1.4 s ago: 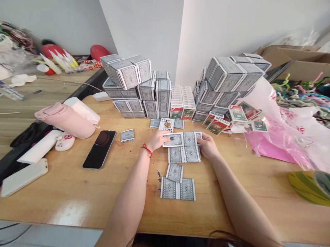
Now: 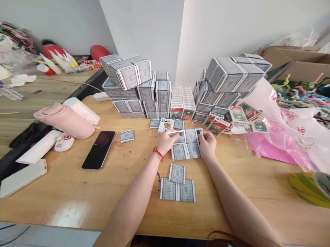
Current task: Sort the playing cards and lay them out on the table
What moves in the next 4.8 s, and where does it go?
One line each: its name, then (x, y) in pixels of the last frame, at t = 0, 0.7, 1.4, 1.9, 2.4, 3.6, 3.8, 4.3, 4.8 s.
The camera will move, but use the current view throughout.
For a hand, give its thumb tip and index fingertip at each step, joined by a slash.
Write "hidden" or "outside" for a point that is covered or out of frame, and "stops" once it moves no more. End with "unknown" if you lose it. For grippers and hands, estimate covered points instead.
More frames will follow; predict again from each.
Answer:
left hand: (181, 135)/(179, 134) (180, 134)/(175, 139) (182, 134)/(170, 141) (181, 134)/(176, 140) (180, 134)/(174, 141) (180, 136)/(173, 142) (181, 135)/(176, 141) stops

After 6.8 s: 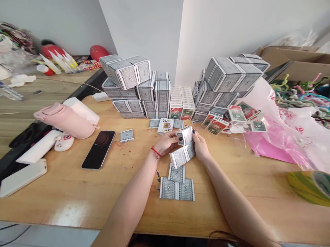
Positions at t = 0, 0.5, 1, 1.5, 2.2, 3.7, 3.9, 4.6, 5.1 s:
interlocked folded playing cards: (183, 146) (182, 144) (184, 141) (182, 141) (182, 142) (191, 140) (193, 141) (194, 144) (189, 146)
left hand: (183, 139)/(181, 137) (183, 135)/(181, 136) (180, 134)/(179, 133) (180, 134)/(171, 135) (181, 135)/(173, 135) (178, 131)/(189, 133) (181, 135)/(193, 135) (171, 129)/(174, 128) (185, 137)/(182, 132)
right hand: (193, 132)/(187, 133) (193, 133)/(191, 135) (194, 133)/(190, 130) (193, 136)/(194, 135) (194, 135)/(199, 139) (197, 132)/(188, 130) (198, 133)/(189, 133) (196, 135)/(186, 135) (191, 139)/(186, 140)

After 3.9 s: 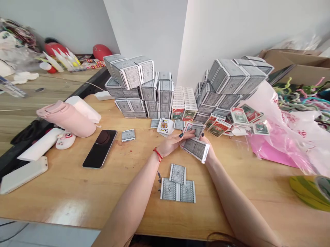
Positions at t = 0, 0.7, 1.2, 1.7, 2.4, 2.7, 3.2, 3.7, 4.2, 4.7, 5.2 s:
interlocked folded playing cards: (195, 142) (196, 145) (190, 147) (186, 148) (187, 150) (187, 149) (188, 146) (182, 140) (182, 137) (154, 124) (156, 122)
left hand: (183, 136)/(195, 137) (173, 130)/(176, 128) (187, 138)/(184, 133) (185, 135)/(186, 128) (189, 146)/(187, 135) (190, 144)/(187, 137) (184, 135)/(184, 137) (182, 137)/(181, 128) (183, 137)/(186, 130) (153, 122)/(153, 117) (155, 122)/(156, 116)
right hand: (201, 135)/(191, 134) (198, 136)/(188, 136) (193, 140)/(188, 141) (189, 142)/(184, 140) (187, 141)/(189, 144) (190, 138)/(190, 145) (194, 135)/(190, 140) (186, 141)/(189, 130) (201, 132)/(194, 132) (180, 139)/(177, 138) (167, 136)/(162, 131)

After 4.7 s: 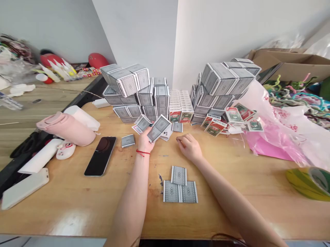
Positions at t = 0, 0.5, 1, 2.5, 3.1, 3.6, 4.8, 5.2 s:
interlocked folded playing cards: (153, 128) (154, 126) (147, 125) (152, 129) (155, 129) (165, 130) (168, 133) (167, 133)
spade face card: (163, 129) (163, 128) (162, 128) (176, 139) (175, 141) (179, 143) (183, 141) (184, 140)
left hand: (152, 126)/(152, 121) (153, 126)/(154, 120) (145, 126)/(145, 119) (142, 123)/(150, 120) (148, 124)/(156, 120) (159, 127)/(167, 121) (168, 132)/(172, 128) (164, 131)/(170, 129)
right hand: (179, 141)/(176, 140) (166, 139)/(161, 134) (171, 138)/(164, 137) (180, 144)/(178, 140) (180, 142)/(178, 145) (183, 140)/(180, 142) (183, 141)/(185, 145) (185, 144)/(182, 145)

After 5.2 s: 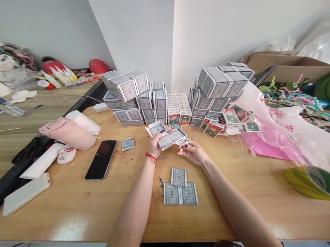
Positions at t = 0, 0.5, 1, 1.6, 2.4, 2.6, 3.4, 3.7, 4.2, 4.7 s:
interlocked folded playing cards: (166, 135) (169, 139) (169, 137) (168, 137) (169, 137) (170, 138) (174, 137) (185, 126) (177, 126) (178, 127)
left hand: (163, 133)/(169, 131) (168, 138)/(172, 136) (167, 137)/(171, 130) (166, 136)/(171, 132) (166, 136)/(173, 130) (168, 136)/(176, 132) (170, 134)/(178, 131) (185, 145)/(186, 134) (180, 137)/(182, 139) (182, 141)/(182, 134)
right hand: (184, 146)/(182, 146) (184, 143)/(182, 147) (181, 146)/(185, 136) (180, 146)/(184, 145) (180, 145)/(186, 143) (180, 145)/(189, 143) (181, 146)/(183, 141) (186, 139)/(188, 137) (183, 141)/(186, 137) (183, 143)/(190, 131)

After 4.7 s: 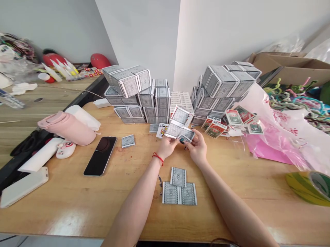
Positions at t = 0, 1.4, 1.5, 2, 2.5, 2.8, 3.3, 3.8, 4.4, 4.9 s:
interlocked folded playing cards: (180, 126) (183, 125) (183, 125) (167, 119) (162, 118) (163, 118) (164, 118) (166, 119) (172, 121) (167, 121)
black-suit face card: (162, 130) (162, 130) (162, 130) hidden hidden hidden hidden (180, 127) (189, 139) (185, 139)
left hand: (183, 140)/(183, 134) (185, 140)/(184, 137) (184, 140)/(183, 137) (166, 132)/(167, 130) (159, 129)/(161, 130) (160, 129)/(162, 131) (160, 129)/(163, 130) (162, 128)/(164, 129) (172, 132)/(167, 126) (172, 132)/(164, 123)
right hand: (184, 142)/(192, 131) (189, 138)/(195, 138) (188, 138)/(195, 138) (188, 139)/(187, 138) (172, 142)/(168, 135) (170, 141)/(166, 140) (170, 143)/(168, 144) (188, 134)/(185, 131) (190, 141)/(191, 140) (187, 141)/(187, 139)

